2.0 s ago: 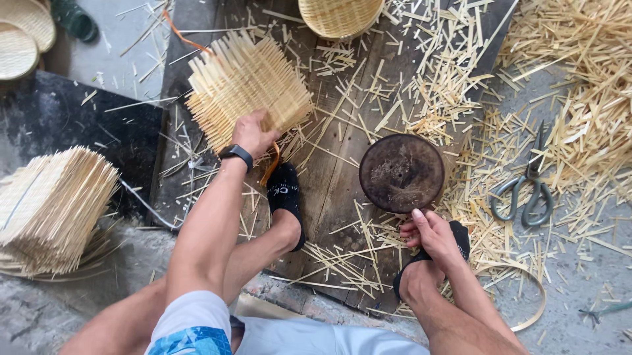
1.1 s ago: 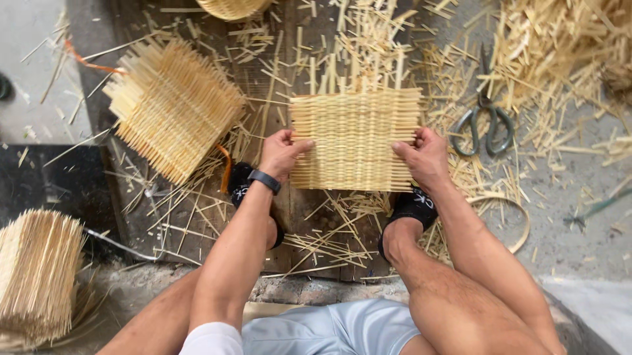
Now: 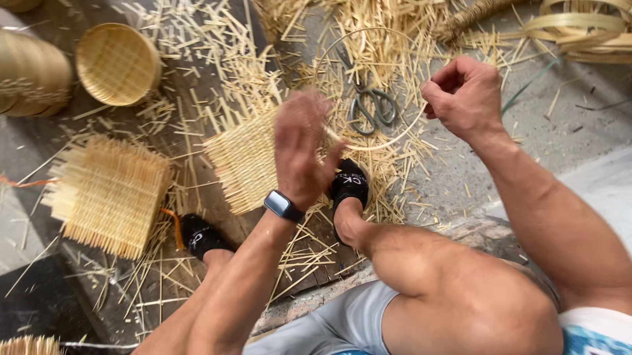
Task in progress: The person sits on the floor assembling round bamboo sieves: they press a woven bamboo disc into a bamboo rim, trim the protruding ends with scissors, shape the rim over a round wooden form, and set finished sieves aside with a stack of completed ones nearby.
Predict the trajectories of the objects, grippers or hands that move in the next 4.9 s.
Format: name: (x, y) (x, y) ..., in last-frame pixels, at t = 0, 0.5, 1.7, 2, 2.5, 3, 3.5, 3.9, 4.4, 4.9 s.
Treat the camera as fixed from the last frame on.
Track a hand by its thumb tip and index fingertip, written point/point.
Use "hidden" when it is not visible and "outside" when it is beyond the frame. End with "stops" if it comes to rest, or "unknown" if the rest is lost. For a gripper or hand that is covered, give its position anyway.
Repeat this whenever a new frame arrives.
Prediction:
bamboo rim hoop: (373, 89) (290, 165) (258, 245) (285, 275) (324, 267) (259, 192) (255, 190) (245, 177) (262, 147) (261, 149)
left hand: (338, 141)/(313, 110) (257, 144)/(290, 122) (293, 185)/(285, 173) (270, 173)/(277, 164) (240, 142)/(277, 188) (196, 144)/(210, 157) (212, 135)/(218, 149) (208, 133)/(221, 147) (239, 162)/(235, 146) (239, 163)/(235, 157)
right hand: (427, 85)/(434, 86) (365, 91)/(379, 40) (310, 172)/(300, 162) (284, 177)/(283, 160) (281, 189)/(278, 182) (321, 99)/(317, 130) (315, 99)/(327, 129) (302, 121)/(306, 130) (307, 132)/(307, 123) (303, 131)/(305, 124)

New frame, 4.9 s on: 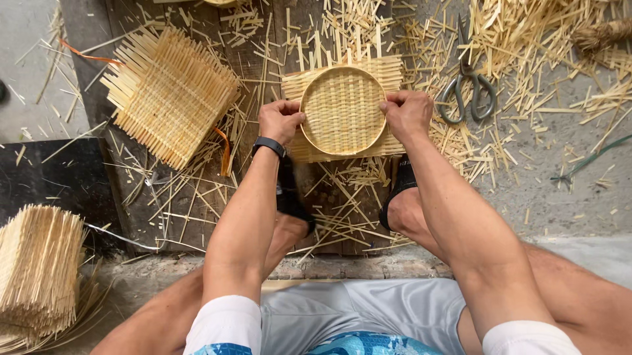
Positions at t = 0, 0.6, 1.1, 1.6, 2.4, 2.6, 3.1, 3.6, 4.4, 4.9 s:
woven bamboo mat: (344, 109) (344, 109) (351, 96) (363, 103) (363, 103) (365, 102) (348, 125) (349, 124) (353, 98) (357, 103)
bamboo rim hoop: (343, 110) (347, 108) (354, 119) (352, 127) (350, 126) (350, 125) (340, 136) (337, 121) (346, 113) (349, 121)
large metal scissors: (466, 76) (466, 76) (466, 76) (466, 76) (466, 76) (466, 76) (466, 76) (463, 83) (459, 90) (435, 131)
left hand: (302, 114)/(300, 106) (306, 115)/(302, 107) (337, 82)/(338, 68) (337, 90)/(337, 81) (336, 88)/(339, 76) (338, 86)/(338, 82) (334, 91)/(333, 94) (341, 99)/(323, 87) (375, 114)/(328, 81) (358, 153)/(367, 95)
right hand: (383, 104)/(387, 97) (388, 102)/(393, 94) (327, 166)/(326, 116) (321, 169)/(324, 130) (324, 163)/(324, 130) (323, 155)/(321, 128) (353, 85)/(355, 112) (425, 85)/(441, 79) (450, 118)/(463, 109) (427, 142)/(449, 131)

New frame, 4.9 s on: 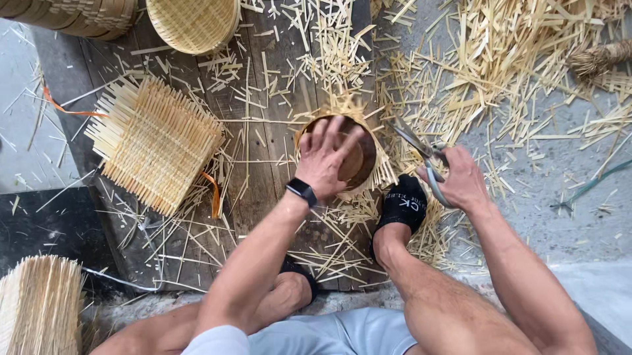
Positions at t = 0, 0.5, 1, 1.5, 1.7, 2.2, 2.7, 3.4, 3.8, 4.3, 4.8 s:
large metal scissors: (427, 158) (403, 132) (390, 128) (392, 129) (395, 126) (387, 126) (399, 129) (387, 132) (391, 131) (399, 131) (397, 134)
left hand: (349, 184)/(353, 129) (358, 173)/(337, 124) (345, 185)/(354, 132) (350, 179)/(343, 129) (346, 185)/(348, 132) (331, 191)/(356, 145) (346, 179)/(349, 135) (335, 191)/(360, 149) (349, 178)/(345, 130) (352, 185)/(341, 130) (345, 186)/(351, 136)
right hand: (419, 170)/(442, 157) (421, 133)/(434, 131) (406, 131)/(426, 126) (417, 133)/(426, 132) (407, 133)/(424, 122) (410, 130)/(421, 127) (417, 132)/(428, 129) (410, 136)/(420, 133) (411, 136)/(425, 136) (417, 138)/(431, 136) (417, 134)/(431, 135)

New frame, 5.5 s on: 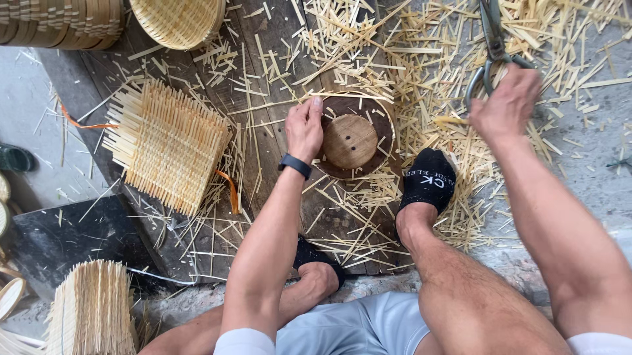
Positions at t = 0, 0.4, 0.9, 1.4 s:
bamboo rim hoop: (351, 136) (362, 142) (358, 138) (343, 143)
round dark wooden form: (351, 138) (363, 146) (359, 141) (342, 143)
left hand: (323, 99)/(314, 94) (364, 97)/(355, 97) (321, 141)/(315, 137) (320, 171)/(320, 167)
right hand: (468, 99)/(498, 77) (397, 124)/(403, 127) (397, 142)/(398, 140) (380, 162)/(381, 162)

